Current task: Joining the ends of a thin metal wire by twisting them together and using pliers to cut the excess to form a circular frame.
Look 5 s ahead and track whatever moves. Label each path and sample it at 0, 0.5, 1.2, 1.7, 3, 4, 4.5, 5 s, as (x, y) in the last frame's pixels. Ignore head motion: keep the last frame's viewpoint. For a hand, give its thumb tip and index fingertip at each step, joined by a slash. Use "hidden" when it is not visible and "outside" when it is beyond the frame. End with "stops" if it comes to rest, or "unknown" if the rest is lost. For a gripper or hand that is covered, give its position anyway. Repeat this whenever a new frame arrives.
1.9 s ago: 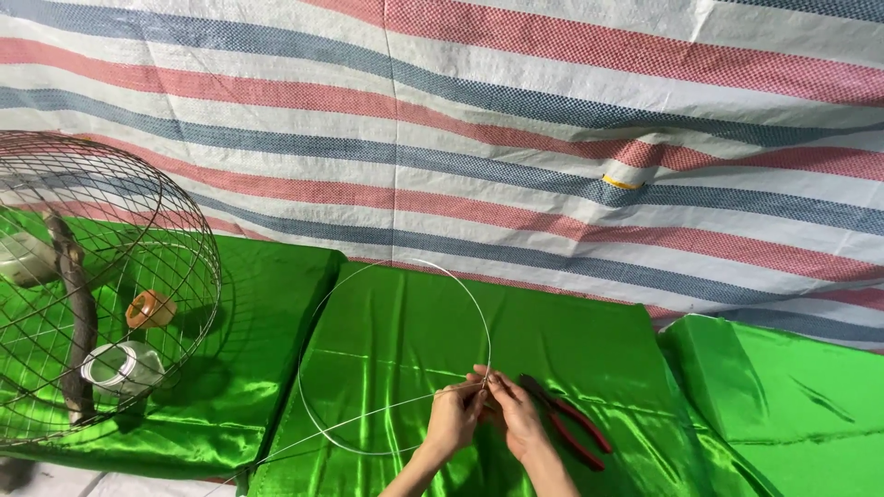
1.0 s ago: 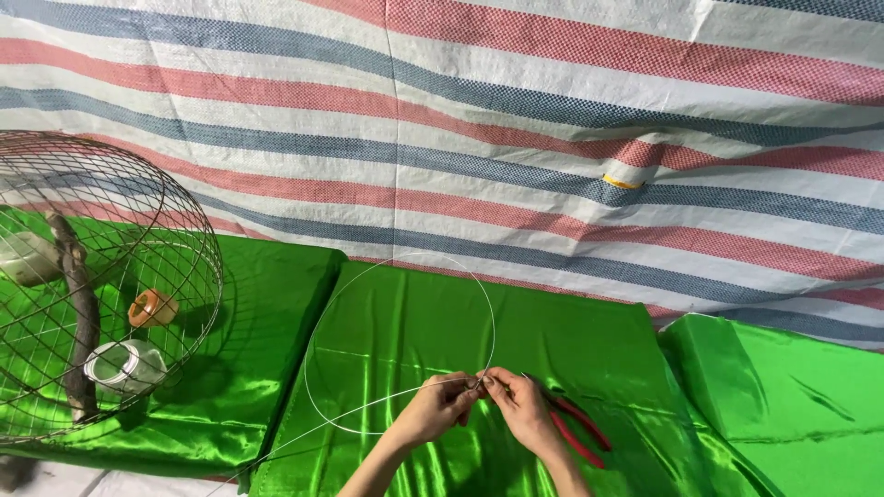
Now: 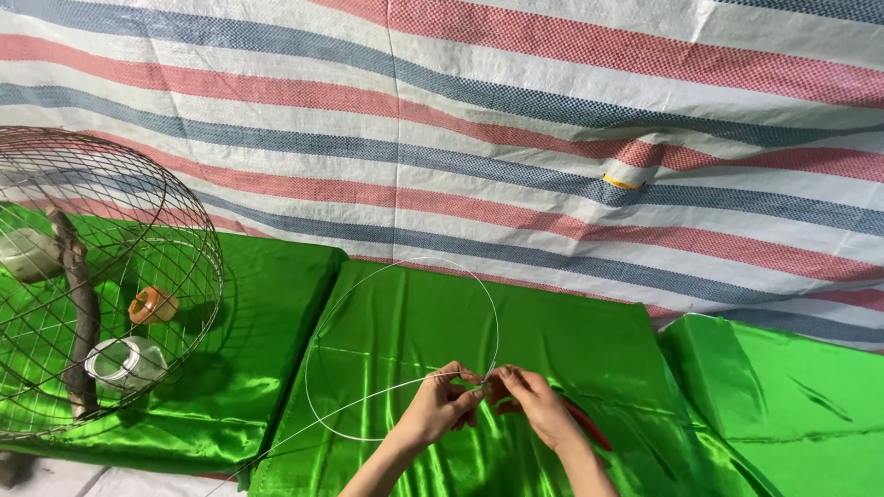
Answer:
thin metal wire hoop: (402, 348) (396, 345) (387, 335) stops
long thin metal wire: (345, 406) (344, 405) (335, 392) (335, 388) (340, 397) stops
red-handled pliers: (577, 420) (552, 405) (511, 405) (478, 395) (481, 399) (476, 408) stops
left hand: (482, 393)/(478, 388) (478, 383)/(473, 379) (463, 364)/(461, 359) (457, 347)/(456, 339) (460, 360)/(460, 350) (459, 370)/(460, 360) stops
right hand: (502, 373)/(486, 379) (549, 429)/(573, 408) (508, 418)/(497, 420) (474, 418)/(471, 397) (483, 414)/(468, 409) (478, 420)/(457, 420) stops

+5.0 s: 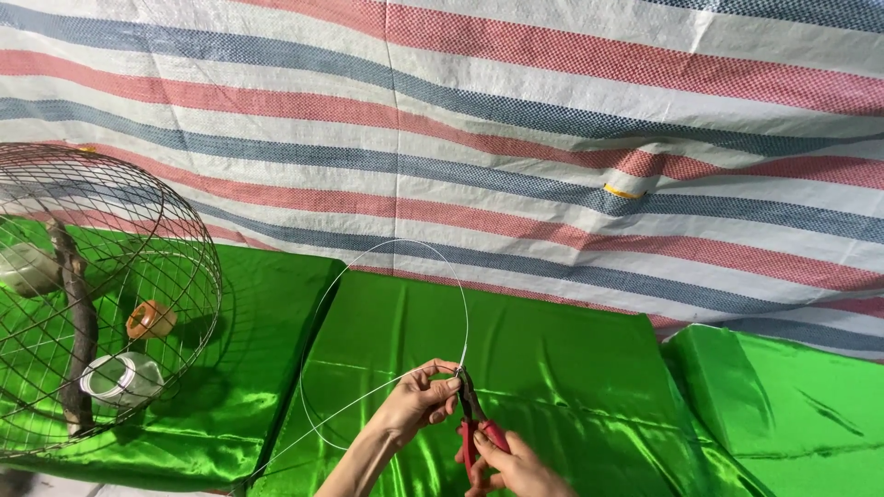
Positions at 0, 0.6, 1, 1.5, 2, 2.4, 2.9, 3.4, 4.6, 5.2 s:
red-handled pliers: (474, 420) (482, 417) (482, 420) (479, 421) (485, 425) (485, 425) (482, 424) (484, 423) (492, 432) (491, 432)
left hand: (457, 384)/(459, 374) (461, 378)/(462, 369) (464, 382)/(465, 374) (462, 386)/(465, 378) (465, 390)/(467, 381) (464, 390)/(466, 379) (463, 388)/(465, 376) (465, 386)/(467, 377) (475, 393)/(473, 384) (474, 392)/(474, 383)
right hand: (472, 438)/(458, 438) (483, 430)/(474, 428) (486, 437)/(469, 426) (482, 441)/(465, 434) (488, 441)/(470, 441) (488, 437)/(473, 444) (481, 440)/(467, 436) (482, 438)/(473, 438) (490, 439)/(478, 447) (488, 455)/(472, 447)

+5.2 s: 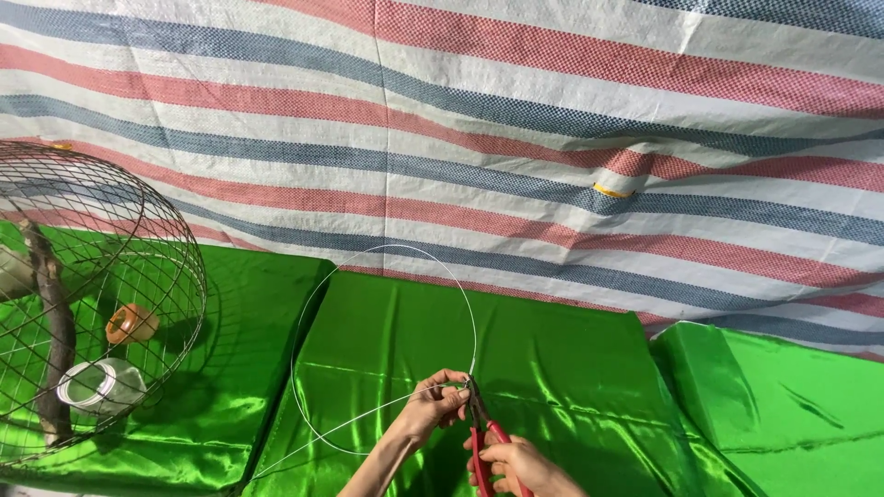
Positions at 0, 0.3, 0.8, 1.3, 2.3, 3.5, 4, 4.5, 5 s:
red-handled pliers: (485, 432) (485, 430) (489, 434) (490, 432) (494, 436) (494, 441) (500, 443) (495, 444) (492, 442)
right hand: (482, 455)/(466, 448) (480, 454)/(466, 445) (483, 457)/(472, 445) (489, 455)/(484, 440) (488, 452)/(485, 447) (491, 457)/(482, 452) (496, 456)/(485, 451) (491, 456)/(479, 455) (487, 452)/(475, 454)

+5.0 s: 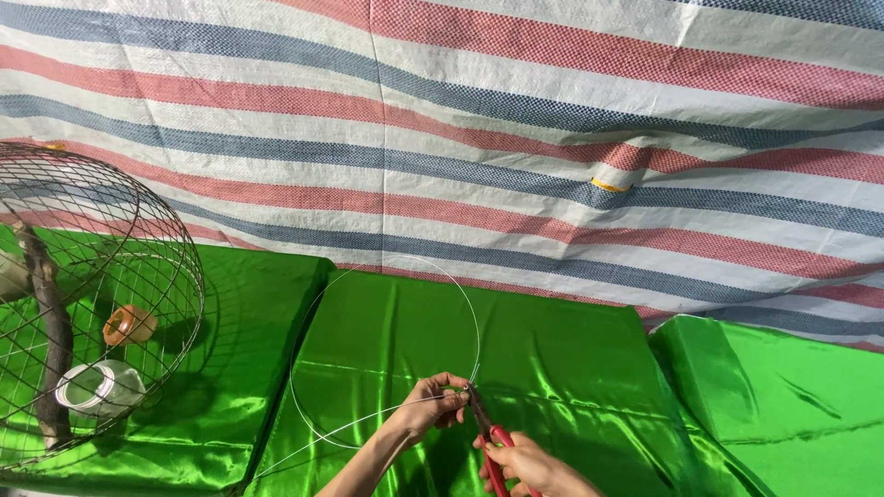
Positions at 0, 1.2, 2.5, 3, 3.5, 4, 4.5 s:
right hand: (488, 446)/(476, 448) (479, 445)/(473, 448) (479, 443)/(464, 449) (475, 440)/(462, 450) stops

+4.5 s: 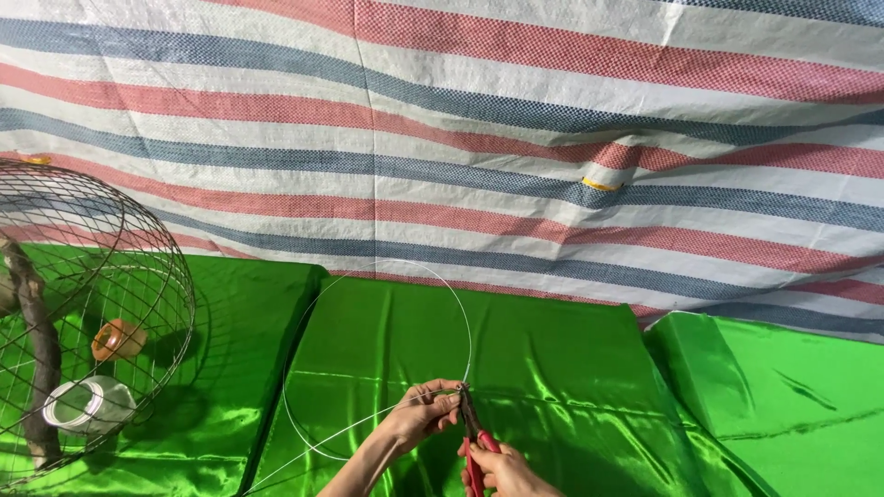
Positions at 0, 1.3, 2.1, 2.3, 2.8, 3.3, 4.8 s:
thin metal wire hoop: (377, 359) (377, 364) (383, 364) (383, 369) (379, 390) (381, 391) (380, 415)
long thin metal wire: (333, 436) (335, 431) (342, 437) (342, 442) (341, 455) (342, 459) (292, 433)
red-handled pliers: (477, 439) (477, 438) (537, 444) (560, 424) (565, 444) stops
left hand: (457, 400)/(464, 392) (460, 397)/(468, 388) (477, 395)/(481, 395) (481, 398)/(486, 400) (478, 419)/(481, 406) (476, 431)/(470, 418) (437, 395)/(457, 388)
right hand: (469, 446)/(460, 455) (477, 467)/(466, 454) (536, 483)/(517, 445) (561, 450)/(564, 409) (501, 415)/(491, 404) (483, 408)/(476, 408) (481, 399)/(473, 408)

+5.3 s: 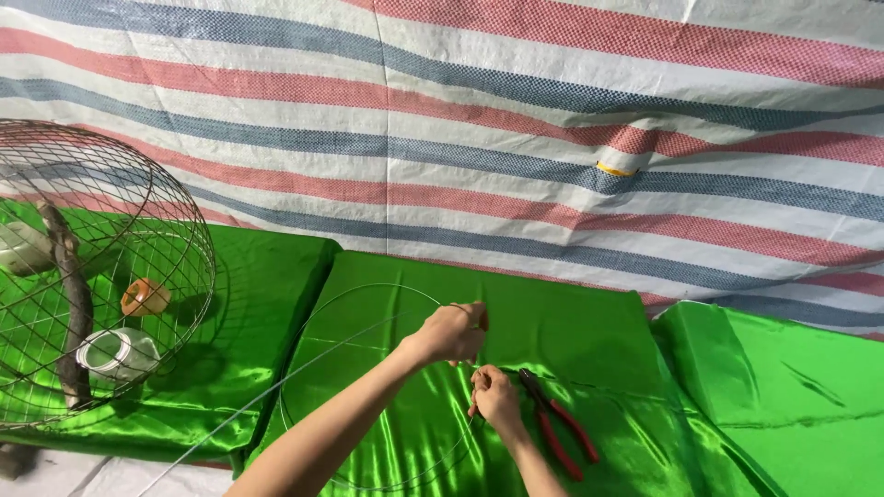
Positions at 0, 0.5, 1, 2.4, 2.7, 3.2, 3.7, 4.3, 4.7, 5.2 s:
long thin metal wire: (325, 352) (378, 319) (446, 239) (509, 237) (514, 238) (511, 243) (512, 1) (476, 43) (480, 92) (445, 128)
left hand: (466, 338)/(483, 336) (507, 311)/(503, 291) (569, 222)/(536, 272) (521, 233)/(512, 246) (530, 234)/(516, 240) (561, 256)/(496, 262) outside/(513, 27) (540, 25)/(536, 84) (529, 72)/(527, 123) (495, 115)/(486, 156)

